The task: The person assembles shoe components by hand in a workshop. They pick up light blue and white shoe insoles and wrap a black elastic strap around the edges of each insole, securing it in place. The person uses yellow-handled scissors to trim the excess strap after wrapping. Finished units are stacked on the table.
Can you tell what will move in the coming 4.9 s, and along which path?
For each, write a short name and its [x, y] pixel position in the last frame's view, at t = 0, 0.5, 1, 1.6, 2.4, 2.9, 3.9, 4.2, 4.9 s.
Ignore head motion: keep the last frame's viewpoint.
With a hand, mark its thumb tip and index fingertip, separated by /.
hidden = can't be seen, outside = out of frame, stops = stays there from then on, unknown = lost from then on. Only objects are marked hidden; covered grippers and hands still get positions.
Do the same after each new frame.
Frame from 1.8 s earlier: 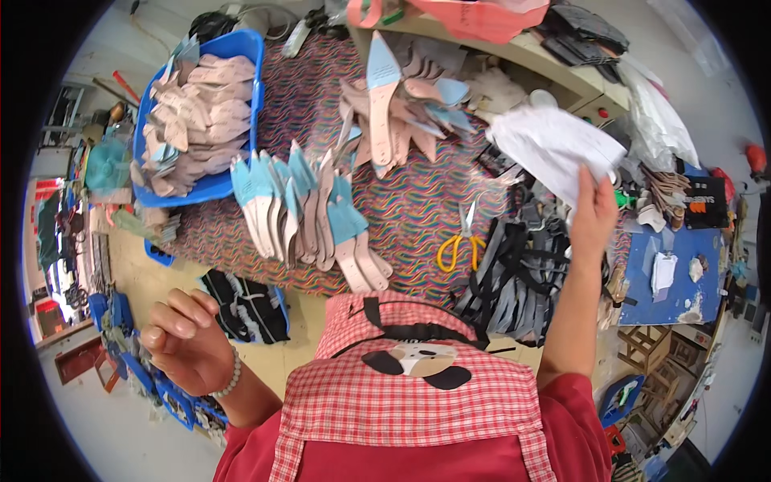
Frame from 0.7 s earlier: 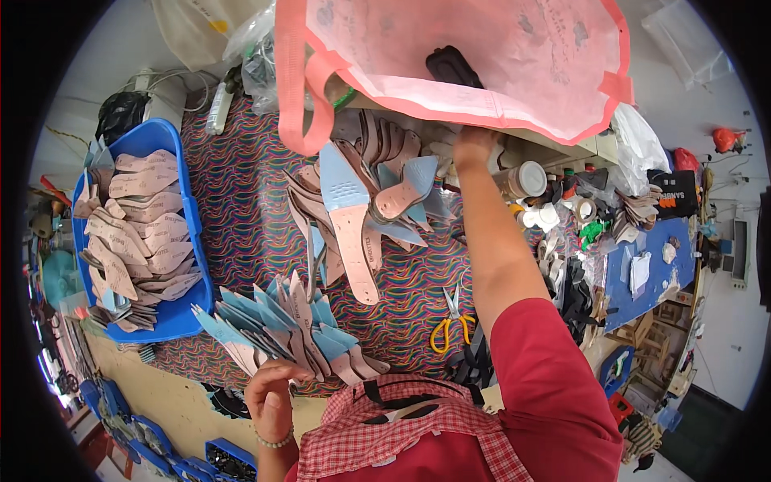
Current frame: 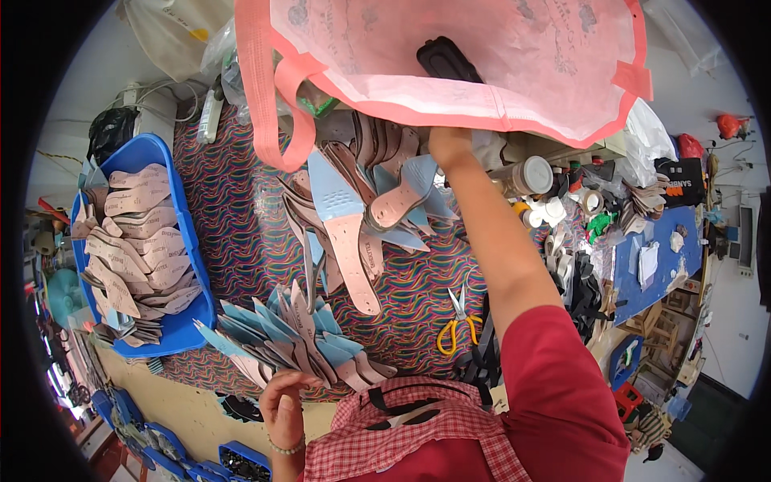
tied bundle of gray-black straps: [482, 358] [482, 358] [482, 358] [499, 307] [526, 330] [526, 330] [501, 293] [529, 299] [524, 296]
left hand: [289, 399]/[298, 376] [299, 418]/[311, 392] [389, 456]/[395, 437] [419, 469]/[418, 451] [422, 451]/[425, 438] [414, 446]/[419, 434] [475, 372]/[473, 355] [536, 300]/[527, 289] [557, 247]/[527, 236]
right hand: [430, 118]/[433, 106] [456, 150]/[465, 128] [474, 362]/[472, 351] [517, 277]/[524, 260] [507, 339]/[506, 338] [544, 337]/[548, 328] [501, 294]/[514, 289] [529, 324]/[528, 312] outside

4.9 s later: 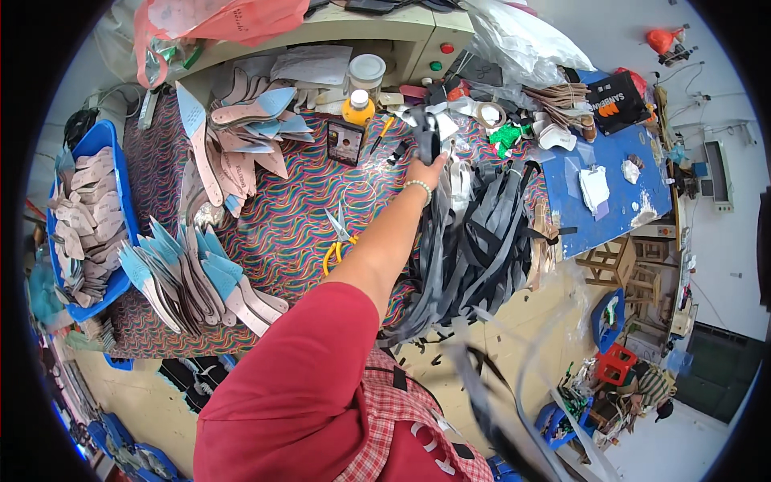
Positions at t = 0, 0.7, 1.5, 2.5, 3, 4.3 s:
long black strap with gray backing: [494, 410] [393, 314] hidden [336, 264] [323, 264] [344, 386]
left hand: [446, 157]/[418, 158] [339, 369]/[344, 364] [319, 375]/[320, 371] [279, 376]/[278, 375] [238, 383]/[241, 382] [267, 397]/[272, 388]
right hand: outside/[636, 469] [384, 349]/[380, 352] [329, 272]/[346, 259] [329, 281]/[336, 281] [318, 281]/[331, 277] [350, 402]/[354, 392]

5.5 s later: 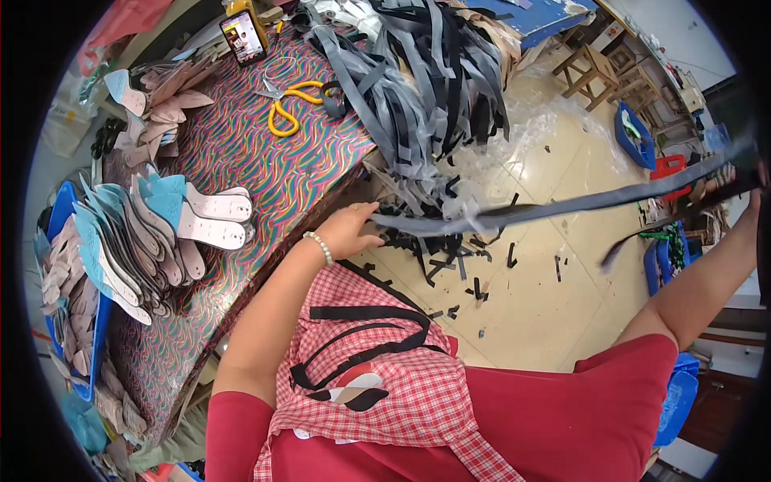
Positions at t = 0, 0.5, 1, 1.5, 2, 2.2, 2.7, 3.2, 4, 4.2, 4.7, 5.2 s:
long black strap with gray backing: [542, 210] [544, 167] [429, 225] [262, 410] [198, 438] [186, 409] [165, 374] [172, 380] [175, 381] [178, 381] [188, 393] [284, 328]
left hand: [383, 227]/[382, 198] [407, 229]/[413, 216] [215, 308]/[221, 274] [223, 473]/[222, 470] [190, 456]/[179, 442] [179, 418]/[175, 402] [185, 390]/[173, 381] [181, 389]/[177, 377] [183, 393]/[173, 384] [186, 393]/[176, 383] [186, 399]/[189, 391] [292, 476]/[297, 481]

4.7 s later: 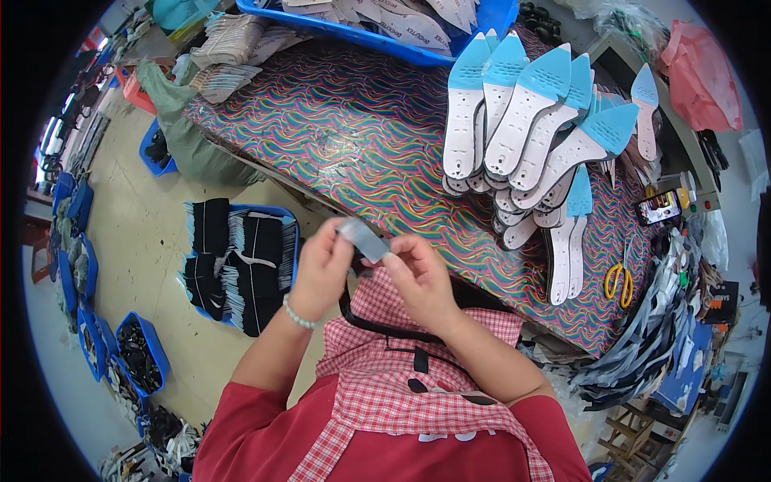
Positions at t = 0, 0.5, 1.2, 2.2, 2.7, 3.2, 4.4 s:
long black strap with gray backing: [365, 243] [503, 368] [595, 333] [535, 411] [550, 455] [580, 474] [359, 280]
left hand: [341, 228]/[350, 226] [200, 294]/[193, 297] [642, 282]/[655, 279] [421, 367]/[422, 363] [469, 413]/[509, 408] [475, 360]/[471, 356] [104, 53]/[122, 35]

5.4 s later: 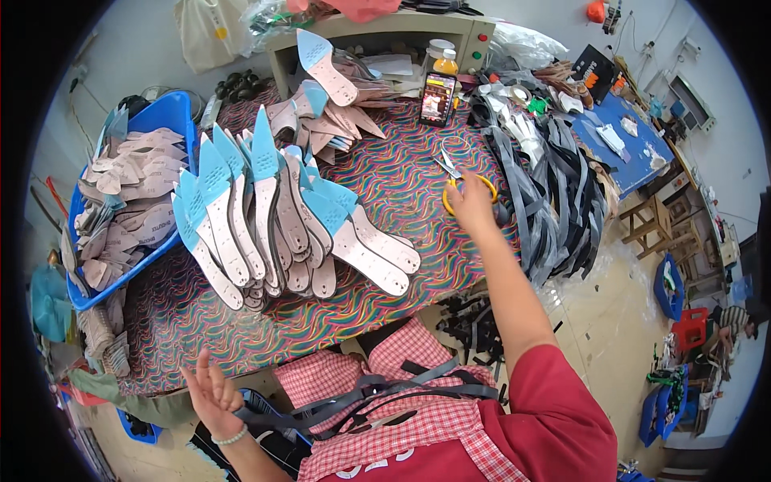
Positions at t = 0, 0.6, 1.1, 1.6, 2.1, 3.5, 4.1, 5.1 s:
long black strap with gray backing: [343, 401] [353, 387] [366, 341] [371, 331] [372, 323] [410, 355] [366, 374] [302, 325]
yellow-handled scissors: [459, 181] [444, 259] [396, 293] [408, 301] [417, 292] [466, 293] [442, 220] [442, 220]
light blue and white insole: [219, 205] [219, 205] [219, 205] [219, 205] [219, 205] [219, 205] [219, 205] [128, 228]
left hand: [180, 370]/[201, 348] [275, 294]/[337, 281] [361, 349]/[357, 324] [357, 314]/[371, 295] [356, 322]/[361, 325] [416, 305]/[419, 308] [317, 391]/[323, 383] [130, 206]/[154, 202]
right hand: [442, 196]/[451, 185] [406, 278]/[415, 236] [368, 310]/[386, 263] [382, 327]/[378, 277] [391, 313]/[398, 261] [451, 305]/[456, 277] [459, 187]/[445, 190] [262, 270]/[259, 265]

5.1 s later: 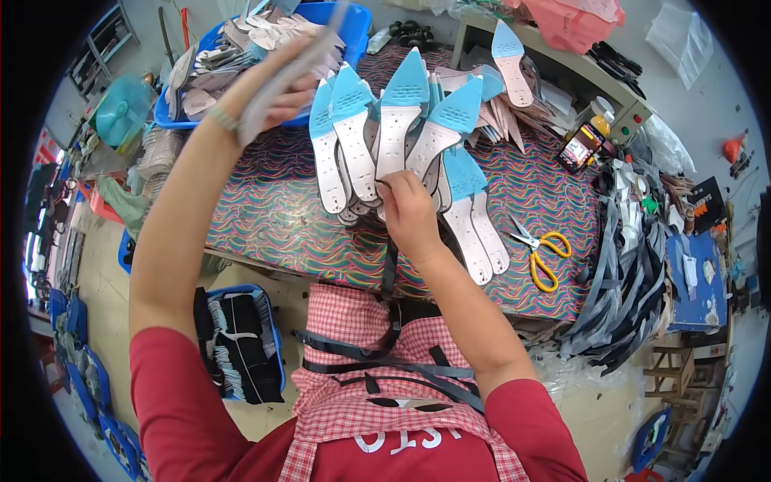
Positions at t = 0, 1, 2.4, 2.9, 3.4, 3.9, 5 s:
long black strap with gray backing: [390, 259] [406, 292] [417, 250] [397, 306] [391, 280] [398, 256] [364, 261]
light blue and white insole: [289, 75] [369, 262] [391, 237] [398, 246] [319, 233] [346, 237] [355, 281]
left hand: [303, 58]/[325, 72] [380, 271]/[381, 259] [401, 236]/[404, 224] [404, 267]/[402, 247] [343, 235]/[360, 257] [367, 283]/[377, 281] [367, 262]/[393, 263]
right hand: [386, 191]/[386, 185] [405, 272]/[413, 263] [406, 289]/[415, 291] [419, 258]/[411, 251] [403, 281]/[402, 249] [417, 281]/[422, 266] [395, 307]/[404, 295]

